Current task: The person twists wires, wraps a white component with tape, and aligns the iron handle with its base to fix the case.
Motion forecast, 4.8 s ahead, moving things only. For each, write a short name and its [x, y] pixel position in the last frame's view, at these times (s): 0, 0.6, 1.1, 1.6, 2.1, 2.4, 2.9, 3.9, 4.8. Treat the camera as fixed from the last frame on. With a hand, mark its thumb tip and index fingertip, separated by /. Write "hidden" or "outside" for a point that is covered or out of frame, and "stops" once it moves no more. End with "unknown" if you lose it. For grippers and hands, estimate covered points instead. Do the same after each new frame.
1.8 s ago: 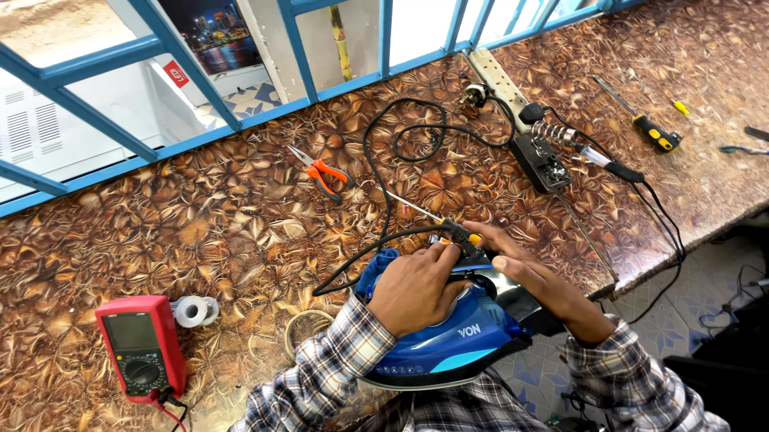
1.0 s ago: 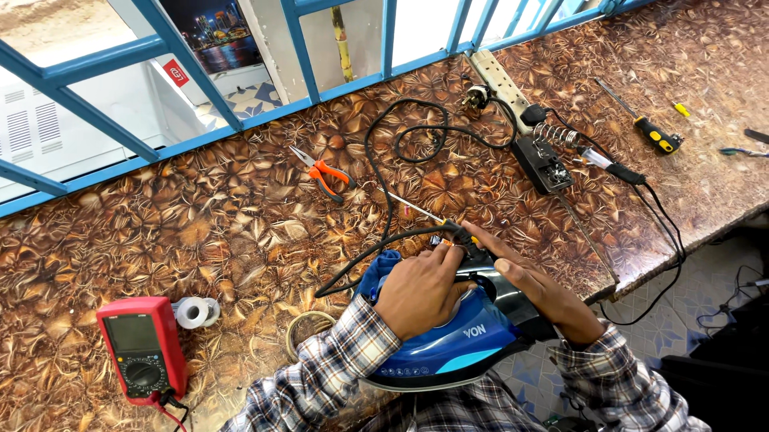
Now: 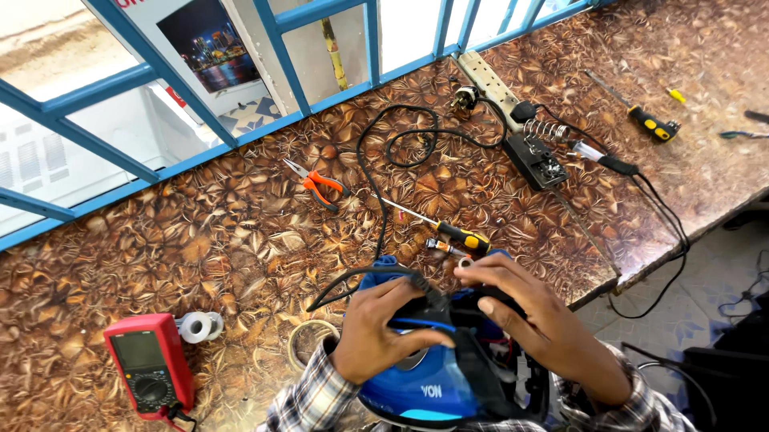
blue VON steam iron: [433, 366] [431, 387] [427, 368] [451, 319] [460, 309] [458, 311] [456, 312] [466, 322] [460, 320]
black iron handle rear housing: [502, 372] [507, 385] [494, 367] [524, 310] [534, 290] [531, 291] [521, 285] [533, 281] [521, 283]
left hand: [455, 347]/[431, 301] [439, 387]/[417, 316] [436, 358]/[409, 297] [485, 278]/[466, 245] [476, 270]/[461, 247] [470, 268]/[460, 247] [463, 266]/[449, 245] [466, 277]/[456, 247] [457, 276]/[445, 243]
right hand: [484, 303]/[454, 277] [480, 327]/[441, 328] [469, 302]/[446, 297] [479, 286]/[480, 230] [499, 253]/[482, 220] [505, 269]/[499, 236] [499, 266]/[490, 230] [520, 283]/[493, 235] [506, 272]/[495, 229]

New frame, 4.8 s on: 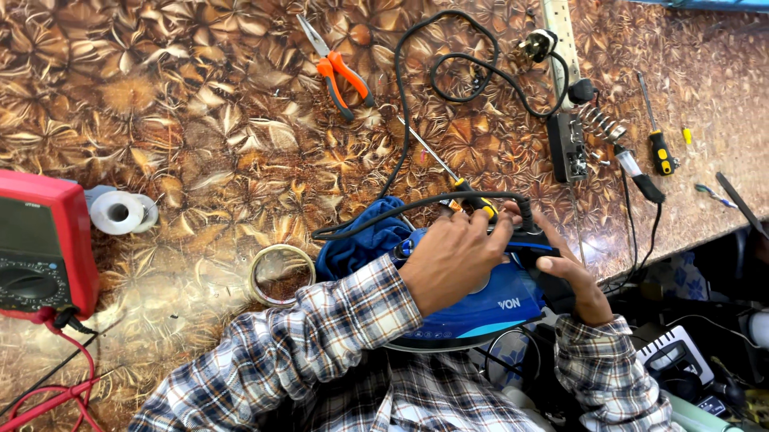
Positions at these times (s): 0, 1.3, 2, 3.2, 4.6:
blue VON steam iron: [478, 300] [485, 296] [489, 301] [485, 298] [509, 346]
black iron handle rear housing: [553, 282] [555, 286] [560, 291] [549, 280] [615, 337]
left hand: [504, 258]/[504, 217] [511, 253]/[509, 213] [514, 255]/[511, 217] [510, 252]/[509, 212] [527, 311]/[534, 258]
right hand: [550, 269]/[538, 213] [520, 250]/[519, 198] [528, 244]/[524, 192] [558, 232]/[527, 197] [604, 348]/[565, 256]

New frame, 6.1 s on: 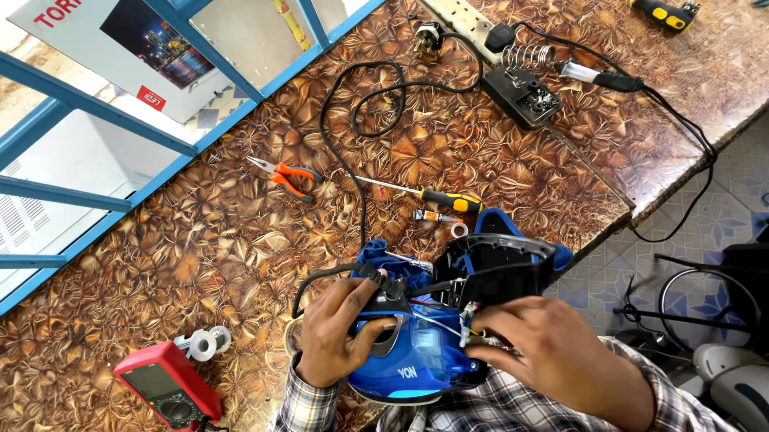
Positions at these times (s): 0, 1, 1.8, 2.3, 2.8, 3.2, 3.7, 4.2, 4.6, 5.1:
blue VON steam iron: [411, 348] [403, 345] [397, 348] [389, 349] [386, 350] [385, 352] [360, 352] [363, 374] [349, 368] [358, 360]
black iron handle rear housing: [502, 270] [502, 270] [502, 270] [502, 270] [502, 270] [502, 270] [502, 270] [462, 259] [454, 258] [480, 204]
wires with white connectors: [465, 324] [461, 328] [459, 326] [449, 327] [459, 311] [462, 305] [426, 318] [434, 347] [415, 341] [419, 329]
left hand: [393, 324]/[376, 286] [378, 317]/[360, 278] [373, 319]/[355, 280] [368, 317]/[356, 276] [369, 318]/[360, 270] [370, 318]/[361, 273] [337, 317]/[329, 274] [339, 336]/[334, 286] [323, 331]/[317, 281] [327, 322]/[318, 275]
right hand: [469, 360]/[473, 332] [478, 349]/[468, 322] [484, 338]/[476, 323] [455, 340]/[444, 303] [453, 321]/[449, 313] [455, 312]/[452, 309] [442, 336]/[429, 306] [503, 252]/[417, 221] [474, 274]/[411, 239] [520, 168]/[498, 185]

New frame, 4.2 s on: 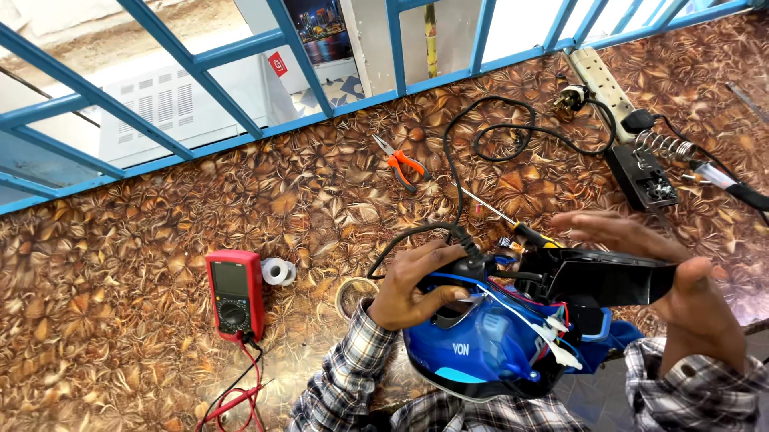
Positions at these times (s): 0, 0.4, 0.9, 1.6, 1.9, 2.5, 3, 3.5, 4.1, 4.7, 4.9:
blue VON steam iron: [471, 336] [459, 326] [467, 323] [470, 329] [473, 323] [480, 326] [494, 332] [490, 324] [474, 315] [475, 309] [477, 310]
black iron handle rear housing: [597, 276] [594, 272] [598, 248] [607, 285] [593, 303] [601, 313] [618, 307] [578, 301] [547, 283] [543, 278] [546, 276]
wires with white connectors: [553, 337] [538, 324] [542, 317] [549, 327] [547, 325] [552, 326] [569, 331] hidden hidden hidden hidden
left hand: [465, 294]/[467, 254] [451, 284]/[455, 243] [455, 279]/[455, 240] [459, 290]/[458, 249] [459, 284]/[457, 242] [470, 288]/[469, 244] [480, 296]/[478, 253] [475, 285]/[469, 243] [457, 274]/[450, 232] [466, 266]/[454, 228] [466, 267]/[454, 228]
right hand: [703, 260]/[573, 227] [667, 269]/[562, 240] [671, 223]/[636, 233] [685, 273]/[610, 276] [649, 323]/[585, 303] [624, 351]/[578, 257] [613, 356]/[593, 254] [569, 343]/[560, 257] [567, 324]/[532, 238] [554, 319]/[536, 232] [549, 320]/[536, 228]

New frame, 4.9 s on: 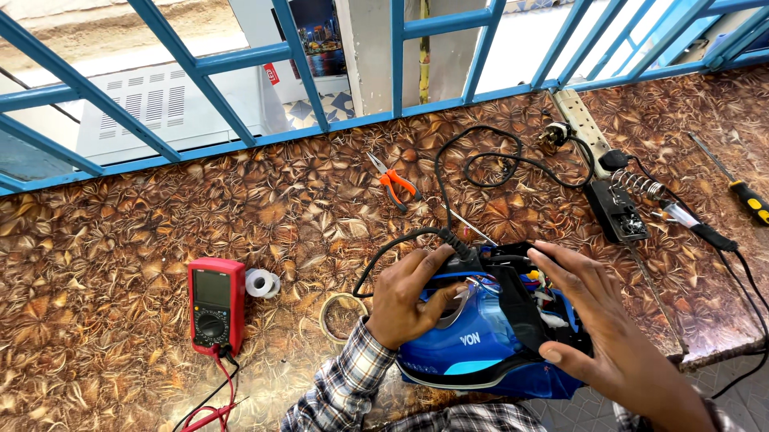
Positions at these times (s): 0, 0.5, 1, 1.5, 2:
blue VON steam iron: [471, 330] [472, 331] [471, 330] [472, 331] [453, 327]
black iron handle rear housing: [535, 300] [537, 303] [534, 301] [536, 303] [521, 290]
left hand: [462, 287]/[452, 249] [465, 290]/[454, 250] [463, 288]/[450, 248] [464, 288]/[451, 249] [439, 280]/[425, 248]
right hand: [542, 342]/[531, 253] [544, 349]/[528, 244] [546, 345]/[526, 243] [548, 345]/[528, 244] [549, 313]/[500, 233]

